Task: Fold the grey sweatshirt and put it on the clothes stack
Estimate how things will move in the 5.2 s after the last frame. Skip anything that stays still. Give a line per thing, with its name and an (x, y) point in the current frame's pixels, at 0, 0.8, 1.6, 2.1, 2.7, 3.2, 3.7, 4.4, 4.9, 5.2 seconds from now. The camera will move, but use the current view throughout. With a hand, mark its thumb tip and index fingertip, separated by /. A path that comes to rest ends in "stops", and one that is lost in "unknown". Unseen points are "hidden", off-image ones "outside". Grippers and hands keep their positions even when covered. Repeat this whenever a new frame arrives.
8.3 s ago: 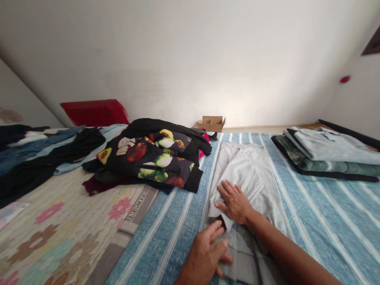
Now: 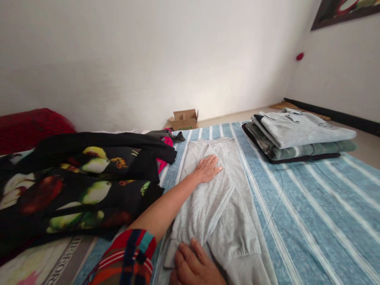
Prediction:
grey sweatshirt: (215, 215) (216, 229) (212, 227) (213, 224) (214, 225) (212, 226) stops
left hand: (220, 168)/(219, 161) (187, 234)/(193, 220) (170, 271)/(185, 246) (177, 263)/(183, 237) (180, 260)/(187, 237) (182, 262)/(203, 241) (179, 252)/(196, 238) (181, 253)/(198, 226) (187, 243)/(196, 225) (188, 243)/(196, 232)
right hand: outside/(165, 273) (222, 232)/(218, 242) (216, 225)/(217, 234) (215, 226)/(216, 232) (210, 227)/(215, 232) (210, 231)/(211, 238) (210, 229)/(213, 237) (220, 236)/(212, 238) (217, 245)/(206, 239) (206, 248)/(208, 253)

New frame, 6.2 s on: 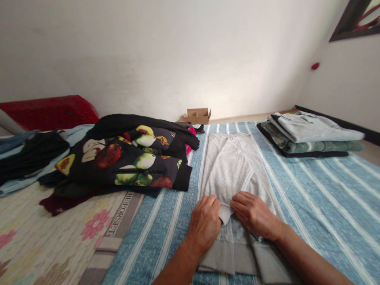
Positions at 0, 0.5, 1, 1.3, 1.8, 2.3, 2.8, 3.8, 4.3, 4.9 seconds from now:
left hand: (211, 215)/(220, 212) (211, 207)/(215, 212) (206, 209)/(215, 209) (202, 213)/(212, 207) (201, 213)/(208, 210) (200, 215)/(211, 204) (211, 206)/(209, 206) (224, 192)/(229, 185) (227, 195)/(227, 184) (230, 197)/(229, 184)
right hand: (233, 207)/(236, 216) (235, 208)/(237, 217) (234, 211)/(229, 211) (235, 210)/(232, 215) (233, 217)/(234, 218) (233, 215)/(234, 217) (232, 215)/(234, 217) (230, 215)/(231, 214) (230, 215)/(235, 214) (234, 196)/(236, 200)

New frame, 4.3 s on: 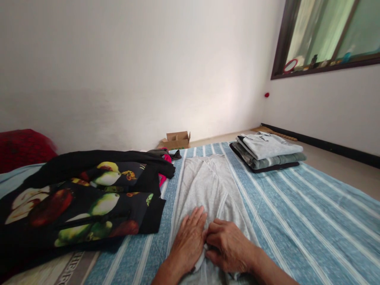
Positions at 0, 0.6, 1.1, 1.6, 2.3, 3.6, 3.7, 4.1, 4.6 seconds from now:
right hand: (208, 257)/(213, 255) (212, 230)/(214, 235) stops

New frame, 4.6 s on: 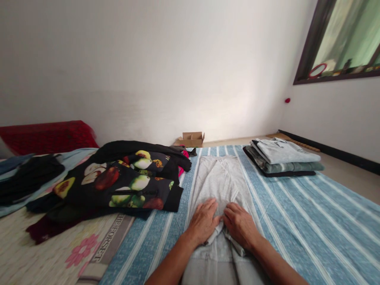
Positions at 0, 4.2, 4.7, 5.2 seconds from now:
grey sweatshirt: (222, 212) (220, 191) stops
left hand: (218, 217)/(220, 204) (220, 167)/(218, 167) (223, 168)/(222, 168) (223, 168)/(223, 168)
right hand: (225, 216)/(224, 221) (226, 182)/(231, 184) stops

